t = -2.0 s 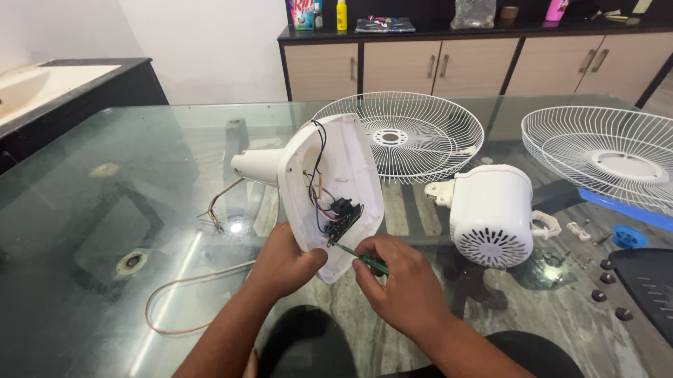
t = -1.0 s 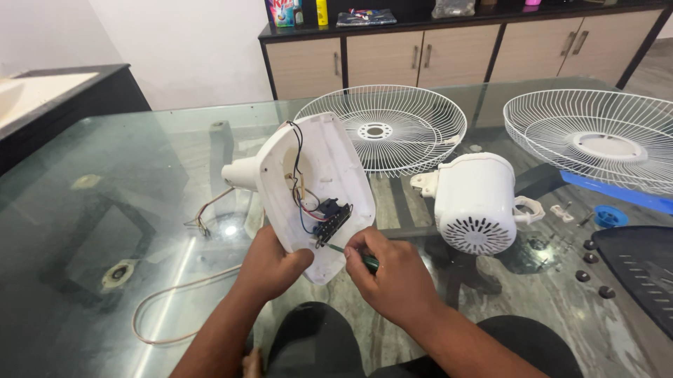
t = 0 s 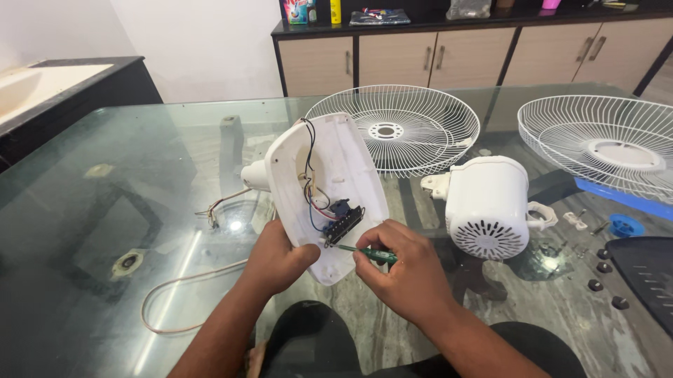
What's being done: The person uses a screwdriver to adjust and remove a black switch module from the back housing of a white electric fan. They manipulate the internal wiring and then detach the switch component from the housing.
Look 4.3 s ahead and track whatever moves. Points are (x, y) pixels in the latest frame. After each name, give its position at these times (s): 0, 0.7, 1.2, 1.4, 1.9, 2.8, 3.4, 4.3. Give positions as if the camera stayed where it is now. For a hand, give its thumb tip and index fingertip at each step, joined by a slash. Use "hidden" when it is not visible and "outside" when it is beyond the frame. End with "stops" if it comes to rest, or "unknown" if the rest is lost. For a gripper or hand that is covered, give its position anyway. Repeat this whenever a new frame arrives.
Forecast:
white fan base housing: (324, 195) (328, 198) (330, 201) (330, 199) (333, 203) (336, 204) (327, 200) (326, 199)
green screwdriver: (368, 252) (371, 255) (357, 218) (348, 221) (343, 229) (354, 214) (376, 202) (372, 217)
right hand: (356, 255)/(364, 247) (359, 257)/(366, 251) (345, 257)/(344, 246) (337, 259)/(337, 242) (337, 261)/(336, 251) (344, 250)/(345, 243) (362, 235)/(361, 224) (358, 246)/(366, 241)

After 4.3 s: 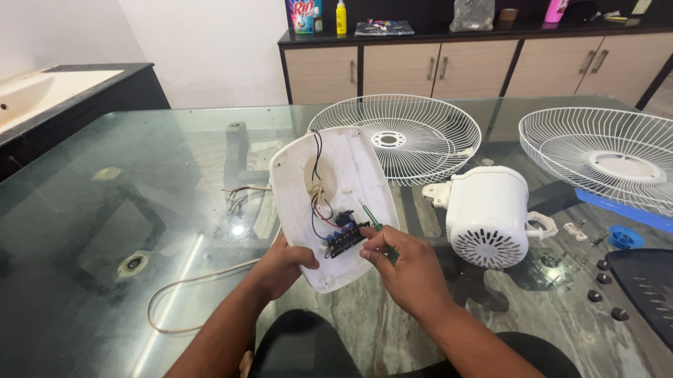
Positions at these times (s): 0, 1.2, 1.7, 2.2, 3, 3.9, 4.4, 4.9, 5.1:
green screwdriver: (376, 225) (373, 235) (373, 229) (376, 232) (661, 250) (597, 254) (640, 238) (570, 215) (445, 176)
left hand: (311, 263)/(328, 230) (307, 263)/(330, 233) (308, 265)/(330, 231) (312, 261)/(326, 233) (313, 237)/(306, 226) (311, 231)/(304, 216) (313, 230)/(304, 214) (311, 234)/(307, 214) (307, 235)/(308, 217)
right hand: (362, 253)/(370, 248) (358, 265)/(369, 261) (357, 263)/(369, 257) (364, 262)/(364, 254) (624, 256)/(628, 248) (574, 276)/(575, 269) (609, 253)/(616, 246) (543, 192)/(559, 190) (420, 168)/(413, 161)

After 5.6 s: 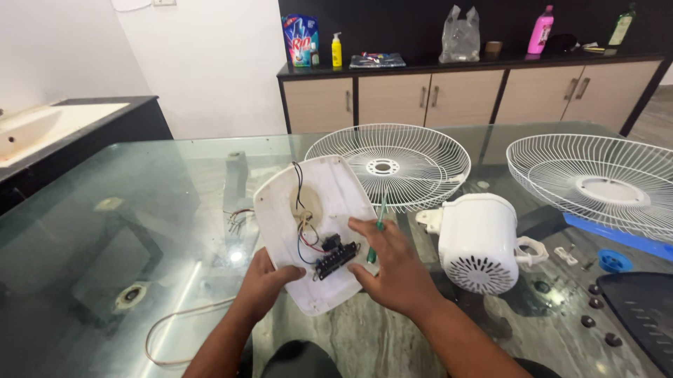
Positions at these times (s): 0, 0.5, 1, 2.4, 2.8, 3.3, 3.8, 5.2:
green screwdriver: (377, 229) (367, 236) (403, 213) (399, 231) stops
black switch module with blue buttons: (336, 259) (341, 263) (367, 223) (355, 237) (357, 229) (362, 226) (364, 228) (366, 229)
left hand: (299, 274)/(305, 254) (297, 280)/(303, 260) (275, 232)/(221, 196) (347, 235)/(346, 215) (350, 239)/(339, 206) (344, 234)/(333, 216) (355, 244)/(337, 221) (353, 246)/(340, 219)
right hand: (352, 270)/(352, 224) (343, 281)/(345, 237) (384, 212)/(378, 202) (378, 230)/(369, 228) (376, 230)/(372, 219) (378, 233)/(375, 217) (370, 241)/(375, 221) (363, 242)/(376, 225)

